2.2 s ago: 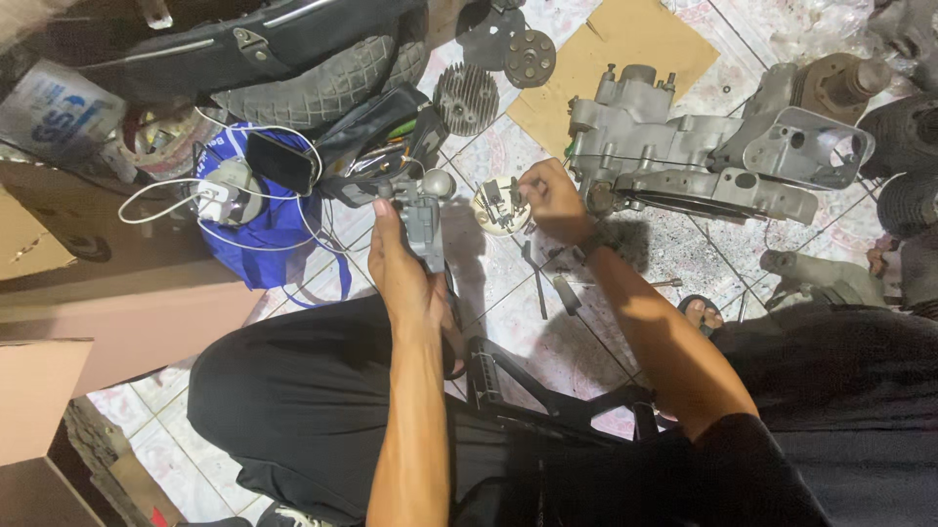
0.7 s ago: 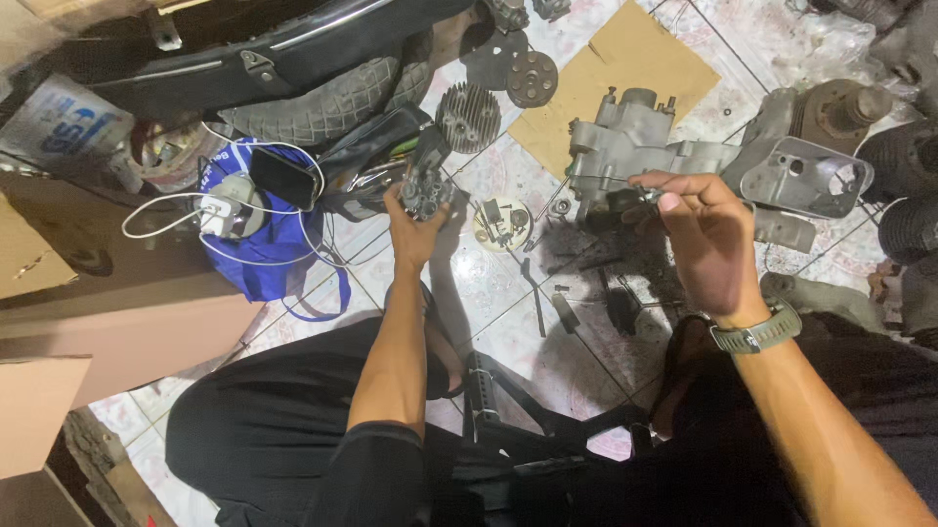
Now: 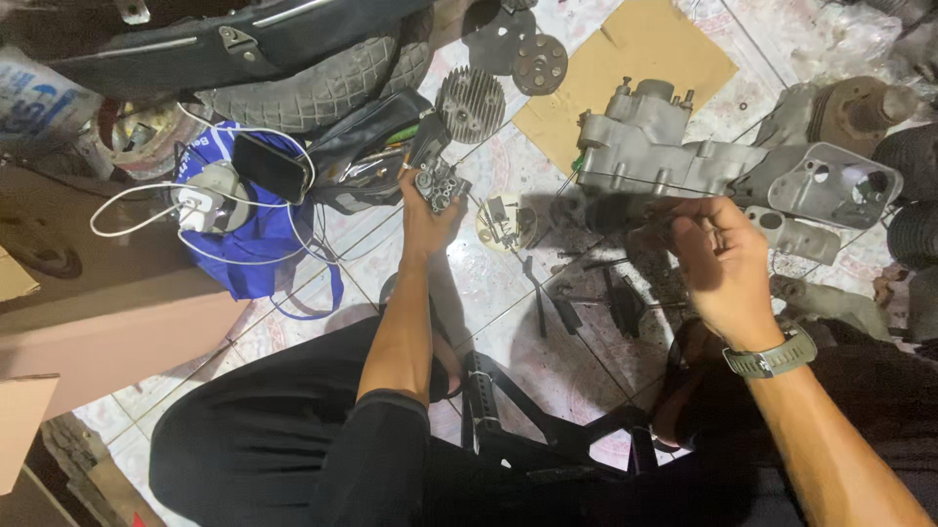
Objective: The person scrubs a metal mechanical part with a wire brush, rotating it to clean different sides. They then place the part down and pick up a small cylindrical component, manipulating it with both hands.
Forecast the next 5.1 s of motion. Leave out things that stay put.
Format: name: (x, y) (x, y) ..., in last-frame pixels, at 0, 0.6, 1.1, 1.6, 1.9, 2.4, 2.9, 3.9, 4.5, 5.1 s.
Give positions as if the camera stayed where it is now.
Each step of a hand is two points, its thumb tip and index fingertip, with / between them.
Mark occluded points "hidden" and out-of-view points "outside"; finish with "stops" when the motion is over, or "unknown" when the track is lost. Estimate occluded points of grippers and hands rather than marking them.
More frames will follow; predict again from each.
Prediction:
grey metal carburetor body: (440, 184) (453, 193) stops
small brass screw with spring: (654, 215) hidden hidden hidden hidden (641, 301) (593, 300) (618, 305) (671, 416) (711, 462)
folded grey sandpaper piece: hidden hidden hidden hidden hidden hidden hidden hidden (743, 361) (768, 456)
left hand: (455, 199)/(422, 171) (469, 210)/(440, 181) (469, 221)/(433, 173) (470, 232)/(429, 178) (433, 219)/(395, 176) (635, 309)/(654, 279) (590, 314)/(592, 289) (610, 324)/(610, 297) (681, 445)/(665, 398) (723, 484)/(718, 447)
right hand: (681, 222)/(676, 226) (668, 225)/(664, 225) (659, 232)/(655, 224) (644, 237)/(639, 228) (630, 242)/(622, 233) (660, 299)/(675, 275) (650, 291)/(645, 287) (632, 304)/(640, 294) (745, 383)/(749, 343) (767, 465)/(788, 454)

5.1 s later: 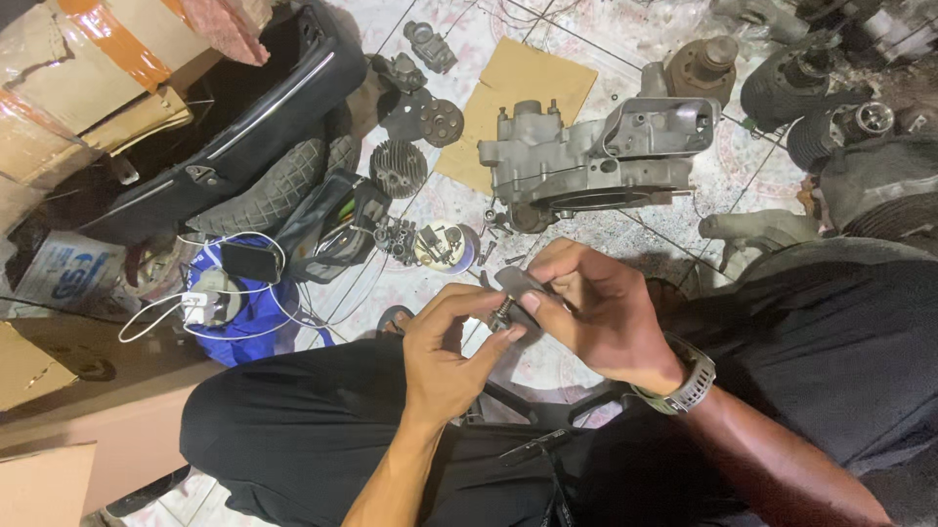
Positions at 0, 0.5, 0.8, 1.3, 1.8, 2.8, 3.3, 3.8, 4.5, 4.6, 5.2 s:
folded grey sandpaper piece: (523, 290) (526, 288) (525, 290) (526, 289) (526, 290) (529, 286) (521, 284) (523, 285) (537, 276) stops
right hand: (527, 297)/(532, 283) (527, 295)/(544, 297) (529, 295)/(547, 300) (534, 292)/(555, 301) (530, 291)/(552, 301) (533, 287)/(549, 298) (530, 284)/(548, 291) (532, 286)/(549, 294) (542, 277)/(562, 288) stops

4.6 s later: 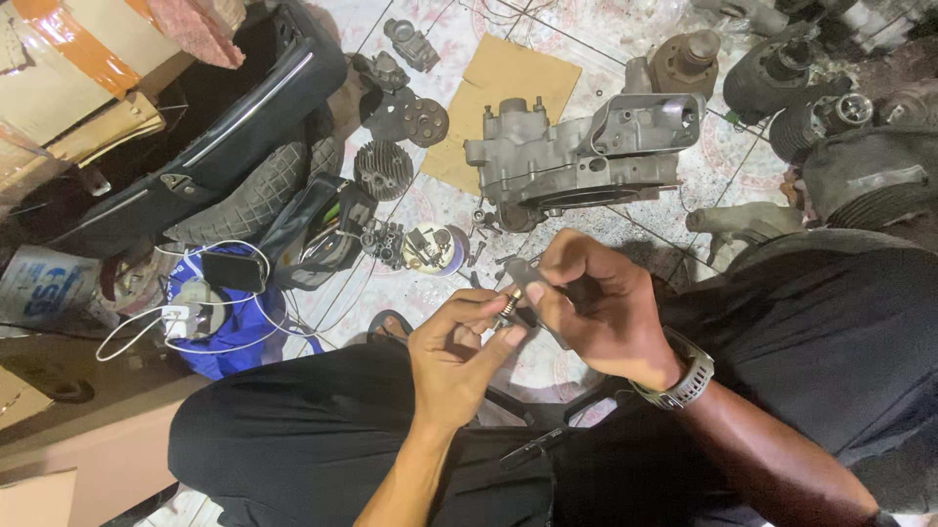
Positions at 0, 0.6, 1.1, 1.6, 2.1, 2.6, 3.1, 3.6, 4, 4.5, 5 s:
left hand: (516, 332)/(501, 307) (516, 330)/(503, 303) (515, 327)/(504, 302) (507, 325)/(499, 302) (496, 316)/(497, 302) (496, 313)/(493, 294) (501, 316)/(496, 305) (499, 315)/(495, 304) (514, 329)/(503, 303) (512, 323)/(504, 307) (509, 322)/(504, 305)

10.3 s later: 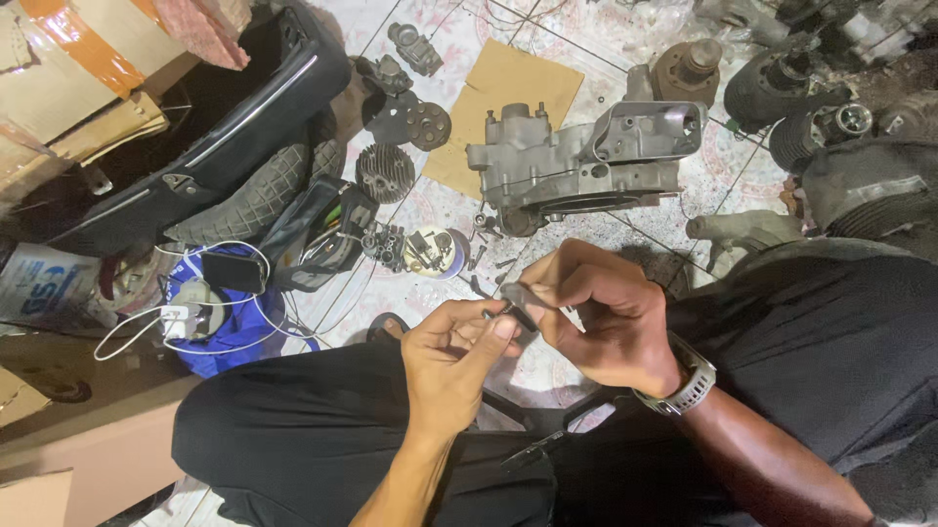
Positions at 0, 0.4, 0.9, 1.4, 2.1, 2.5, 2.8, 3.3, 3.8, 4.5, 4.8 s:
small brass screw with spring: (497, 312) (497, 313) (498, 318) (506, 308) (504, 307) (507, 309) (510, 311) (511, 317) (511, 312) (516, 313) (509, 304)

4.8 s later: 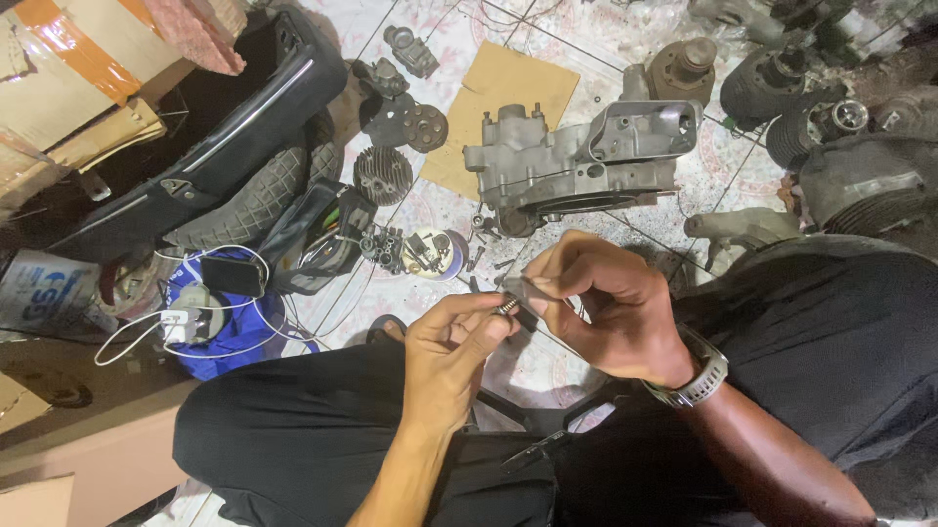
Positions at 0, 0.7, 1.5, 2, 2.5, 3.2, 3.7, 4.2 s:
folded grey sandpaper piece: (523, 294) (525, 297) (524, 292) (525, 292) (525, 293) (528, 283) (528, 276) (518, 290)
left hand: (504, 327)/(499, 301) (512, 328)/(501, 315) (515, 323)/(511, 317) (511, 319)/(504, 318) (513, 318)/(510, 324) (513, 317)/(508, 322) (514, 317)/(512, 286) (503, 313)/(511, 293)
right hand: (540, 295)/(558, 307) (537, 299)/(565, 310) (541, 295)/(563, 300) (540, 294)/(571, 296) (537, 292)/(566, 303) (539, 288)/(569, 294) (541, 285)/(561, 281) (534, 289)/(559, 297)

